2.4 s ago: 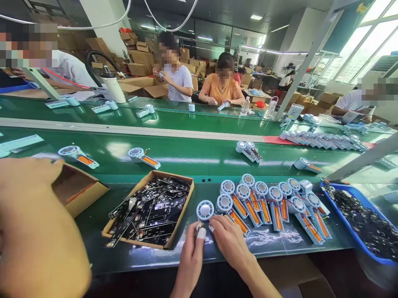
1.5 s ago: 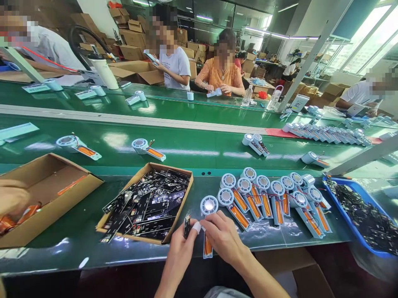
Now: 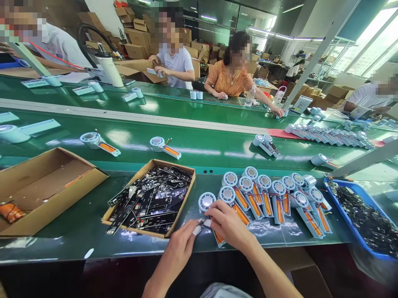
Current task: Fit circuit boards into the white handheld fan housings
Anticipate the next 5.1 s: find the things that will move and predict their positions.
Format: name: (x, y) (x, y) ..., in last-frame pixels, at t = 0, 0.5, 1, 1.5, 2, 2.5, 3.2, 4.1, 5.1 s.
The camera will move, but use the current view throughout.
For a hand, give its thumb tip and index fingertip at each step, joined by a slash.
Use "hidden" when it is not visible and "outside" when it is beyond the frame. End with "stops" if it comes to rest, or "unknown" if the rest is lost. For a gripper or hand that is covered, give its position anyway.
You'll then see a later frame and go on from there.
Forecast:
black circuit board: (200, 223) (201, 224) (195, 225) (194, 226) (195, 226) (190, 232) (193, 233) (193, 234) (187, 236)
left hand: (195, 228)/(207, 225) (195, 228)/(205, 223) (190, 233)/(196, 223) (192, 233)/(198, 228) (201, 228)/(203, 228) (198, 226)/(201, 231) (196, 234)/(196, 222) (196, 236)/(199, 223) (194, 231)/(201, 225)
right hand: (210, 218)/(204, 217) (211, 221)/(206, 212) (220, 212)/(213, 205) (197, 224)/(198, 226) (209, 229)/(199, 223) (206, 227)/(200, 231) (208, 221)/(201, 224) (207, 220)/(204, 227) (207, 222)/(198, 225)

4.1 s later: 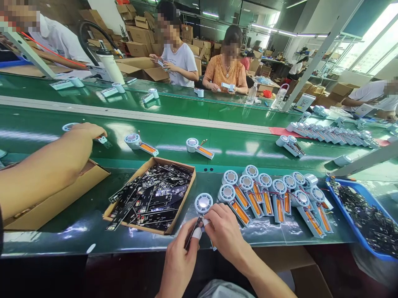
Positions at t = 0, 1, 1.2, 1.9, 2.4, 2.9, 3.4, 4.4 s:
white handheld fan housing: (206, 212) (207, 216) (206, 214) (205, 222) (205, 219) (205, 219) (205, 219) (207, 222)
black circuit board: (193, 232) (187, 233) (187, 233) (186, 229) (190, 232) (191, 232) (191, 232) (229, 250)
left hand: (196, 233)/(199, 221) (194, 229)/(201, 222) (195, 229)/(201, 223) (185, 235)/(202, 224) (189, 235)/(197, 225) (192, 232)/(199, 223) (192, 234)/(200, 224) (215, 230)/(218, 222)
right hand: (207, 218)/(204, 225) (207, 220)/(198, 222) (207, 220)/(199, 223) (204, 218)/(205, 214) (207, 227)/(198, 227) (209, 223)/(202, 224) (206, 221)/(197, 220) (215, 229)/(212, 229)

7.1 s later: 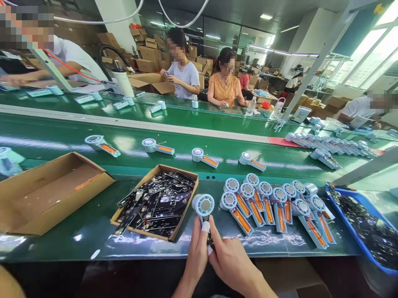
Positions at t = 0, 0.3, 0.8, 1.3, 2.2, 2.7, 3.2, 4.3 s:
white handheld fan housing: (204, 215) (208, 210) (209, 207) (209, 209) (207, 208) (207, 207) (209, 208) (208, 205)
black circuit board: (208, 232) (210, 226) (211, 219) (218, 215) (208, 222) (207, 229) (210, 225) (198, 215)
black circuit board: hidden hidden hidden (165, 194) (194, 230) (205, 215) (208, 215) (196, 218)
left hand: (205, 222)/(205, 213) (210, 222)/(216, 225) (179, 184)/(184, 186) (166, 190)/(161, 190) (197, 228)/(199, 226) (199, 224)/(204, 216) (201, 224)/(207, 214) (198, 221)/(195, 221)
right hand: (215, 250)/(207, 217) (215, 240)/(211, 212) (208, 236)/(215, 207) (227, 233)/(219, 217) (214, 235)/(205, 218) (213, 240)/(205, 218) (213, 238)/(208, 218) (213, 244)/(210, 219)

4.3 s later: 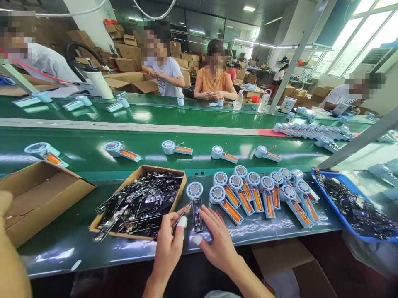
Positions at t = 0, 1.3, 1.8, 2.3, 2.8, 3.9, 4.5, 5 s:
white handheld fan housing: (224, 204) (220, 216) (211, 224) (208, 220) stops
black circuit board: (182, 214) (191, 232) (193, 223) (191, 227) (184, 233) (197, 220) (191, 224) (195, 227)
left hand: (184, 218)/(181, 218) (202, 232)/(201, 229) (202, 223)/(202, 221) (201, 222)/(201, 227) (198, 227)/(196, 230) (199, 218)/(198, 227) (203, 220)/(204, 224) (201, 228)/(200, 241)
right hand: (202, 238)/(197, 215) (232, 220)/(226, 210) (223, 226)/(217, 224) (212, 238)/(200, 228) (208, 231)/(196, 229) (210, 223)/(201, 224) (209, 222)/(199, 224) (210, 225)/(203, 228)

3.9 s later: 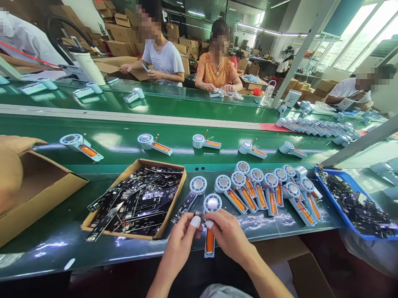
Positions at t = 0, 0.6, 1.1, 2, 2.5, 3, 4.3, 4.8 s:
black circuit board: (198, 218) (191, 222) (196, 225) (200, 227) (196, 222) (199, 225) (190, 233) (193, 228)
left hand: (200, 216)/(199, 224) (205, 219)/(205, 222) (202, 227)/(201, 239) (197, 233)/(204, 235) (194, 228)/(200, 216) (193, 228)/(200, 224) (197, 229)/(204, 223) (193, 231)/(199, 216)
right hand: (212, 221)/(202, 222) (211, 220)/(200, 222) (211, 222)/(204, 226) (210, 223)/(201, 226) (222, 211)/(219, 207) (211, 224)/(203, 225) (209, 220)/(203, 221) (219, 224)/(207, 221)

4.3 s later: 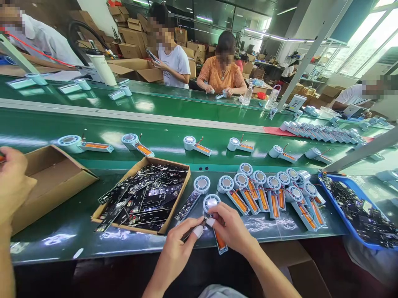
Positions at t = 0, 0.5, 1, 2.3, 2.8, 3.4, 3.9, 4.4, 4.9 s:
black circuit board: (193, 230) (196, 226) (198, 228) (201, 228) (196, 234) (197, 232) (217, 245) (225, 257) (234, 241)
left hand: (200, 227)/(206, 221) (196, 229)/(202, 214) (186, 240)/(209, 224) (193, 236)/(203, 224) (196, 234)/(203, 222) (199, 231)/(209, 222) (205, 232)/(215, 222) (208, 210)/(223, 218) (214, 220)/(217, 212)
right hand: (212, 219)/(205, 219) (222, 223)/(210, 220) (217, 217)/(210, 218) (214, 226)/(206, 225) (215, 224)/(207, 225) (214, 220)/(203, 219) (213, 222)/(209, 220) (213, 238)/(214, 240) (225, 221)/(226, 221)

